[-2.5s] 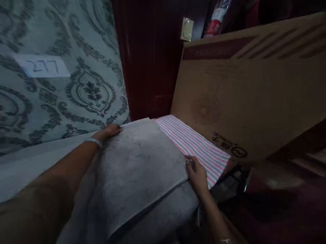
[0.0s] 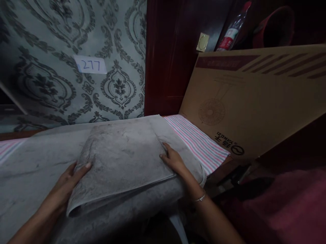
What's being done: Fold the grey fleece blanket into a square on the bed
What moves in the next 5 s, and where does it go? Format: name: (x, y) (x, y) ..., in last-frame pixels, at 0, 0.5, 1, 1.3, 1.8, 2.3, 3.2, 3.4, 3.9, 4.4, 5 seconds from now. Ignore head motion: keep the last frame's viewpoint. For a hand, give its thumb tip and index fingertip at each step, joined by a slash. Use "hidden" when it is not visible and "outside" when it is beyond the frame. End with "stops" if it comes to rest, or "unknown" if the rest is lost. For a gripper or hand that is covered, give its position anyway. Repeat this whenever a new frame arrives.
left hand: (94, 162)/(85, 160) (91, 187)/(70, 171) (80, 184)/(70, 167) (117, 143)/(114, 136) (122, 145)/(120, 136) (122, 138)/(121, 132) (116, 150)/(117, 140) (110, 147)/(114, 140) (92, 142)/(87, 138) (92, 144)/(88, 135) (95, 144)/(85, 138)
right hand: (162, 155)/(163, 143) (143, 150)/(142, 137) (132, 149)/(132, 141) (124, 135)/(123, 129) (136, 130)/(139, 125) (137, 130)/(140, 124) (137, 130)/(140, 125) (137, 130)/(140, 125) (108, 135)/(108, 130) (128, 132)/(131, 127) (109, 150)/(113, 140)

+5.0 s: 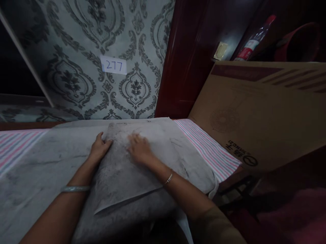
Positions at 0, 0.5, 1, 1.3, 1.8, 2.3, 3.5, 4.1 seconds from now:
folded grey fleece blanket: (133, 160) (136, 160) (138, 157) (142, 154) (137, 156) (142, 156) stops
left hand: (111, 140)/(102, 133) (112, 141)/(104, 131) (115, 140)/(101, 136) (117, 167)/(99, 153) (116, 170)/(98, 156) (114, 187)/(93, 167) (98, 211)/(111, 187) (94, 212)/(111, 183)
right hand: (127, 147)/(129, 137) (158, 149)/(161, 141) (170, 152)/(172, 143) (121, 174)/(123, 156) (169, 167)/(171, 154) (176, 175)/(175, 160) (175, 183)/(172, 166) (114, 172)/(108, 158)

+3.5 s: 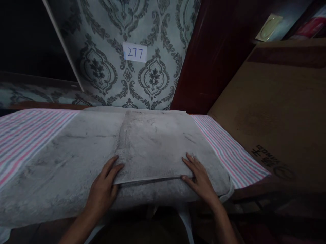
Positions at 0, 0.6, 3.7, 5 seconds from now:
right hand: (182, 175)/(182, 159) (126, 153)/(122, 140) (199, 166)/(191, 146) (195, 166)/(185, 152)

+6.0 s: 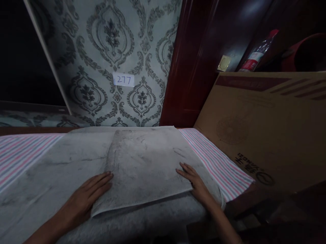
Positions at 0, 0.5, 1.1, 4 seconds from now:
left hand: (99, 195)/(113, 184) (100, 194)/(113, 185) (101, 198)/(115, 187) (118, 132)/(114, 139)

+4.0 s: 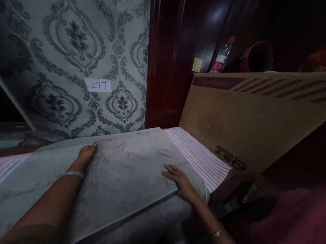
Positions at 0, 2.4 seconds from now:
right hand: (178, 187)/(162, 172) (179, 190)/(162, 180)

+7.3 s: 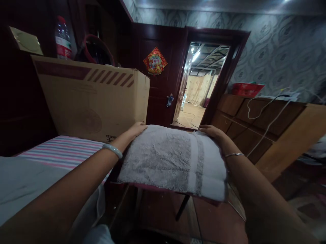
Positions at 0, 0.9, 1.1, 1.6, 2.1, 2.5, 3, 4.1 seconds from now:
folded grey fleece blanket: (172, 160) (177, 156) (177, 160) (176, 157) (176, 161) stops
left hand: (147, 127)/(148, 129) (152, 123)/(150, 118) (150, 127)/(150, 124) (150, 125)/(150, 118) (159, 129)/(155, 118) (174, 152)/(170, 134) (174, 155)/(170, 134) (160, 155)/(156, 132)
right hand: (197, 130)/(198, 128) (208, 131)/(206, 122) (204, 134)/(202, 130) (211, 135)/(211, 126) (202, 129)/(202, 120) (176, 142)/(176, 133) (176, 141)/(176, 133) (162, 140)/(163, 132)

